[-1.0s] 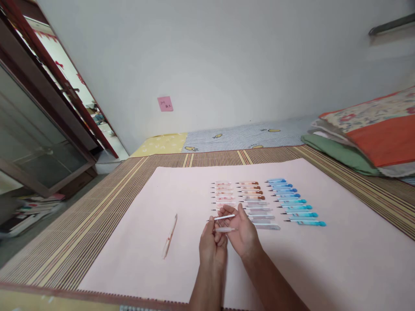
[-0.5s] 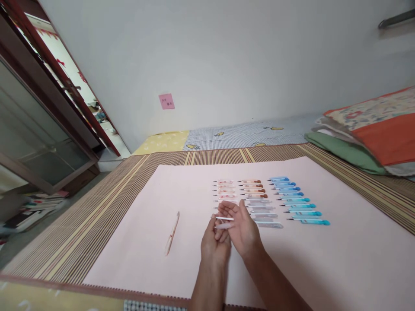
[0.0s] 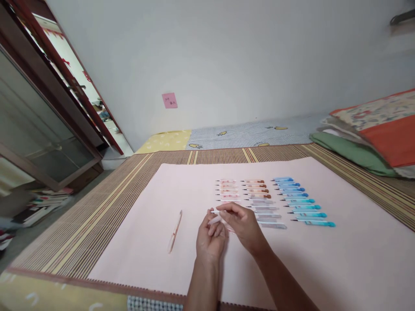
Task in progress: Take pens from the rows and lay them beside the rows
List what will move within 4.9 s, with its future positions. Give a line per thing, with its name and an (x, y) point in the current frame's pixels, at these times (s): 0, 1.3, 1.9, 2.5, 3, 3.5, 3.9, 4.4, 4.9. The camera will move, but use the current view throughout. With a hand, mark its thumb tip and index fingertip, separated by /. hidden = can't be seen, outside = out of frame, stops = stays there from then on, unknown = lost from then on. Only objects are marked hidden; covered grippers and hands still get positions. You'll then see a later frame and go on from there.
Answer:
pale pink pen (front grip section): (215, 220) (216, 213) (216, 214) (220, 210) (230, 218) (234, 226) (237, 221) (217, 214) (211, 208)
white pen refill: (220, 216) (238, 205) (231, 209) (228, 207) (238, 208) (239, 212) (240, 210) (220, 203) (213, 197)
left hand: (210, 211)/(209, 214) (208, 210)/(208, 207) (208, 210)/(208, 209) (211, 208)/(209, 206) (229, 213)/(230, 220) (234, 220)/(239, 224) (237, 223)/(237, 224) (219, 215)/(220, 209) (213, 209)/(214, 206)
right hand: (221, 211)/(217, 210) (255, 194)/(250, 199) (245, 199)/(242, 205) (238, 200)/(232, 202) (243, 196)/(238, 200) (241, 197)/(239, 208) (241, 198)/(237, 205) (237, 203)/(233, 201) (240, 232)/(238, 232)

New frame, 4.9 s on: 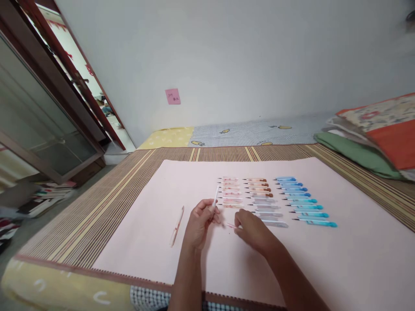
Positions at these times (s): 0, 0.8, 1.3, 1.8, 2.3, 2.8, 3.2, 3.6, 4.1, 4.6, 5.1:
pale pink pen (front grip section): (213, 205) (223, 212) (241, 250) (249, 281) outside hidden hidden hidden hidden hidden hidden
pink patterned pen barrel: (233, 226) (276, 213) hidden hidden hidden hidden hidden hidden hidden hidden hidden
white pen refill: (216, 194) (230, 203) (251, 239) (263, 265) hidden hidden hidden hidden hidden hidden hidden
left hand: (216, 205)/(217, 203) (225, 211)/(226, 213) (242, 252)/(244, 252) (255, 287)/(251, 278) outside unknown
right hand: (241, 229)/(239, 228) (256, 205)/(259, 205) (289, 234)/(282, 224) (308, 262)/(293, 247) outside unknown

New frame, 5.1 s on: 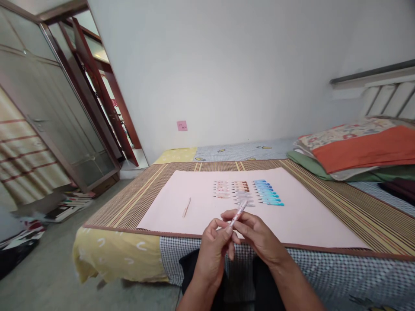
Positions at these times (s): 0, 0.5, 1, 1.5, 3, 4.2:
pale pink pen (front grip section): (231, 225) (233, 226) (228, 235) (233, 230) (209, 222) (210, 219)
pink patterned pen barrel: (241, 210) (242, 211) (240, 212) (243, 211) (228, 230) (231, 234)
left hand: (233, 224)/(229, 230) (235, 225)/(229, 231) (237, 230)/(232, 235) (233, 231)/(236, 239) (209, 219)/(208, 219) (217, 221)/(216, 220)
right hand: (233, 220)/(226, 217) (232, 221)/(226, 220) (231, 222)/(232, 225) (233, 220)/(236, 225) (235, 233)/(223, 226) (240, 239)/(226, 229)

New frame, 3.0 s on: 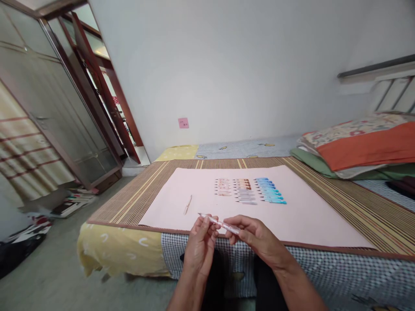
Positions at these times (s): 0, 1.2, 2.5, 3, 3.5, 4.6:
pale pink pen (front grip section): (210, 219) (212, 216) (191, 198) (191, 199) stops
left hand: (210, 216)/(209, 216) (219, 218)/(218, 217) (195, 197)/(192, 199) (195, 202)/(191, 202) (191, 202)/(187, 203) (189, 206)/(186, 206)
right hand: (237, 231)/(225, 224) (242, 237)/(228, 226) (267, 261)/(264, 260) stops

